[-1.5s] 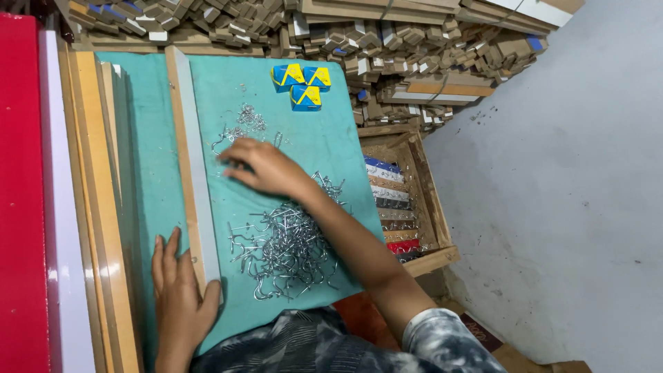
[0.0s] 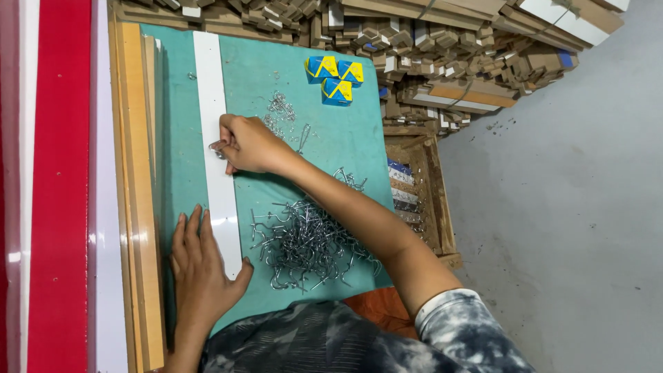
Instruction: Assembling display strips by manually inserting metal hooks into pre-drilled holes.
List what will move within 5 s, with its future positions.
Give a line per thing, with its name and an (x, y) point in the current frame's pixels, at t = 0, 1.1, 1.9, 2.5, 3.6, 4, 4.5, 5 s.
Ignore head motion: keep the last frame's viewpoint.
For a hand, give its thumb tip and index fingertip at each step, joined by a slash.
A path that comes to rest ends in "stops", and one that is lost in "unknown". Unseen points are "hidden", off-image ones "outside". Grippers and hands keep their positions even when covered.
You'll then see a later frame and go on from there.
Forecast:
metal hook: hidden (278, 221) (248, 228) (240, 208) (233, 213) stops
metal hook: hidden hidden hidden hidden hidden (266, 214) (253, 258) (250, 268)
left hand: (246, 259)/(207, 213) (261, 255)/(221, 202) (248, 223)/(246, 227) (205, 222)/(213, 210) (217, 232)/(217, 215) (220, 246)/(221, 225) (235, 262)/(230, 237) (241, 288)/(226, 266)
right hand: (218, 146)/(224, 146) (271, 212)/(269, 211) (251, 235)/(237, 216) (243, 207)/(248, 208) (249, 225)/(248, 204) (270, 225)/(272, 213) (258, 260)/(253, 255) (258, 266)/(255, 262)

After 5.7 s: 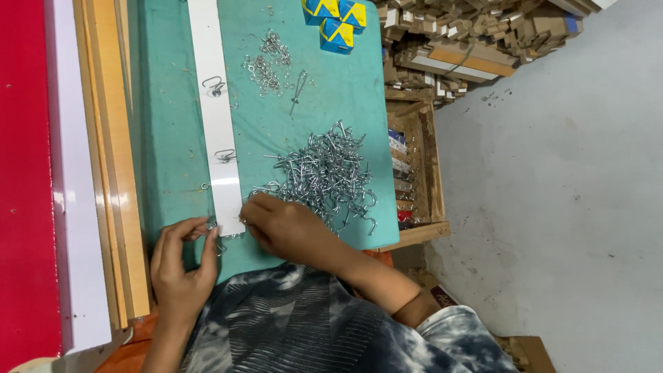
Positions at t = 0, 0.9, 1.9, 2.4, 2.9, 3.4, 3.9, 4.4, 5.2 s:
white wooden strip: (215, 95) (215, 95) (212, 89) (212, 92) (213, 94) (211, 84) (211, 92) (215, 112) (212, 112)
metal hook: (242, 220) (228, 234) stops
metal hook: (212, 230) (249, 146) (220, 4) (219, 5) outside (197, 3) (202, 22) stops
metal hook: hidden hidden hidden hidden hidden hidden (274, 155) (271, 121) (237, 80)
left hand: (215, 231)/(205, 218) (237, 149)/(222, 136) (255, 145)/(240, 105) (254, 145)/(242, 109) (256, 151)/(242, 117) (266, 143)/(229, 88) (246, 146)/(226, 102) (269, 154)/(249, 111) (248, 105)/(252, 95)
right hand: (249, 220)/(248, 220) (249, 190)/(248, 134) (225, 23)/(222, 17) (228, 22)/(224, 19) (213, 23)/(212, 20) (208, 34)/(201, 25) (276, 171)/(273, 150) (280, 111)/(285, 107) (239, 99)/(242, 87)

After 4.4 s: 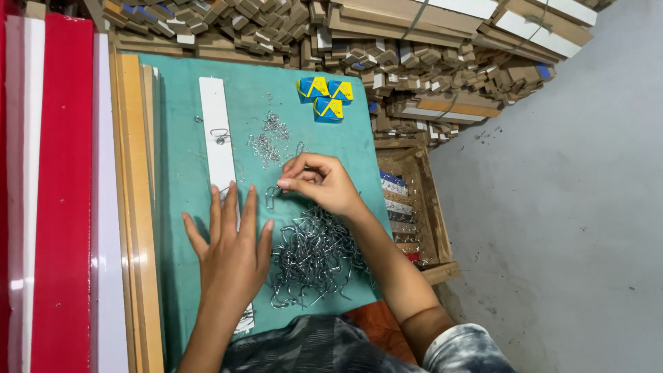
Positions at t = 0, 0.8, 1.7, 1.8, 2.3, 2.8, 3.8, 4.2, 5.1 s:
white wooden strip: (224, 195) (221, 196) (220, 192) (219, 192) (221, 192) (221, 191) (225, 193) (230, 196) (279, 181)
metal hook: (224, 193) (224, 193) (224, 193) (224, 193) (224, 193) (224, 193) (224, 193) (224, 193) (290, 236)
metal hook: (245, 319) (245, 319) (245, 319) (245, 319) (245, 319) (245, 319) hidden hidden (277, 349)
metal hook: (220, 135) (220, 135) (220, 135) (220, 135) (220, 135) (220, 135) (220, 135) (220, 135) (282, 158)
metal hook: (272, 196) (242, 167) (225, 91) (223, 90) (220, 87) (220, 87) (210, 93) (229, 85) (288, 59)
left hand: (272, 226)/(253, 190) (252, 187)/(255, 176) (261, 208)/(236, 175) (261, 210)/(236, 176) (260, 208)/(237, 177) (257, 208)/(238, 177) (254, 211)/(245, 183) (248, 206)/(205, 174) (266, 247)/(249, 203)
right hand: (280, 187)/(285, 182) (244, 182)/(247, 173) (227, 86)/(225, 84) (227, 86)/(225, 84) (222, 85)/(220, 81) (221, 89)/(219, 83) (195, 53)/(207, 76) (198, 53)/(215, 62) (282, 195)/(279, 192)

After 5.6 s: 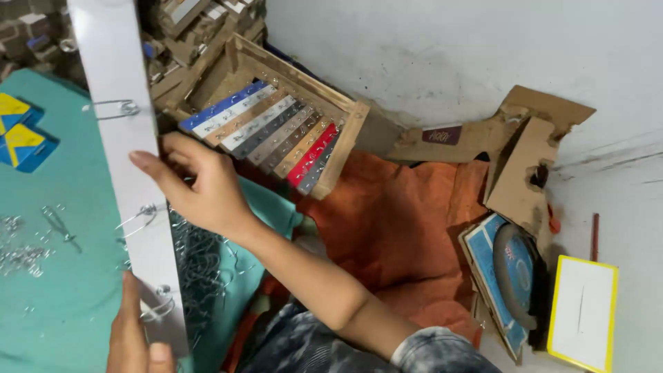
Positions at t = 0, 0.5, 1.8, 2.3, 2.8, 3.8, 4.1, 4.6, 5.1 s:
white wooden strip: (135, 176) (273, 46) (210, 89) (212, 87) (213, 93) (200, 97) (200, 97) (200, 97) hidden
metal hook: (140, 218) (275, 53) (220, 93) (225, 90) hidden hidden hidden hidden hidden
metal hook: (114, 108) (290, 0) (236, 69) (238, 68) (238, 73) hidden hidden hidden hidden
metal hook: (145, 34) outside (246, 64) (248, 62) (248, 67) hidden hidden hidden hidden
left hand: (149, 328)/(121, 274) (264, 84)/(246, 100) (207, 94)/(197, 103) (210, 90)/(203, 95) (205, 97)/(206, 111) (207, 79)/(210, 68) (86, 261)/(63, 226) outside outside
right hand: (142, 158)/(154, 169) (278, 31)/(279, 46) (225, 110)/(214, 98) (229, 110)/(218, 99) (230, 109)/(221, 106) (201, 127)/(186, 118) (94, 200)/(78, 203) outside outside

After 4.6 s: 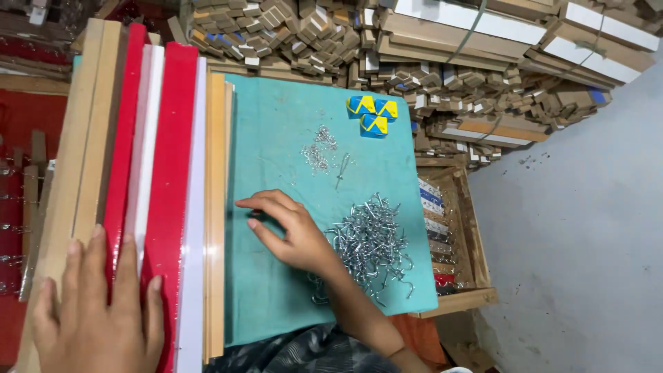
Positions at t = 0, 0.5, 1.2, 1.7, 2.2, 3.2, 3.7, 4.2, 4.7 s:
red wooden strip: (121, 161) (118, 171) (113, 167) (199, 163) (352, 156) (347, 170) (285, 154) (268, 163) (269, 170)
left hand: (153, 282)/(129, 236) (146, 300)/(125, 239) (107, 273)/(67, 239) (184, 273)/(159, 241) (297, 226)/(316, 218) (327, 212)/(335, 208) (316, 249)/(311, 218) (282, 253)/(276, 216) (271, 272)/(279, 231)
right hand: (252, 221)/(239, 205) (168, 233)/(148, 212) (183, 204)/(171, 166) (252, 140)/(230, 117) (392, 126)/(374, 103) (371, 156)/(377, 151) (278, 159)/(294, 140) (297, 134)/(297, 140) (318, 114)/(318, 109)

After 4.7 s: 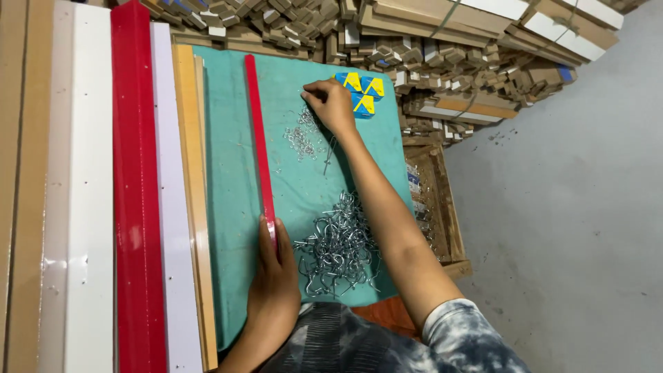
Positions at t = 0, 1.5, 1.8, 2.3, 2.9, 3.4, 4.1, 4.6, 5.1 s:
red wooden strip: (261, 157) (273, 161) stops
small metal screw eye: (304, 95) (271, 98) (273, 98) (266, 98) (269, 102) stops
left hand: (269, 267)/(276, 224) (286, 249)/(279, 204) (285, 246)/(279, 205) (283, 245)/(278, 205) (285, 245)/(279, 205) (289, 247)/(281, 205) (286, 247)/(280, 205) stops
right hand: (304, 92)/(304, 87) (279, 97)/(282, 99) (279, 98)/(282, 99) (276, 101)/(279, 99) (272, 104)/(267, 101) (270, 99)/(272, 101) (267, 108)/(273, 101) (270, 102)/(282, 108) (272, 104)/(275, 103)

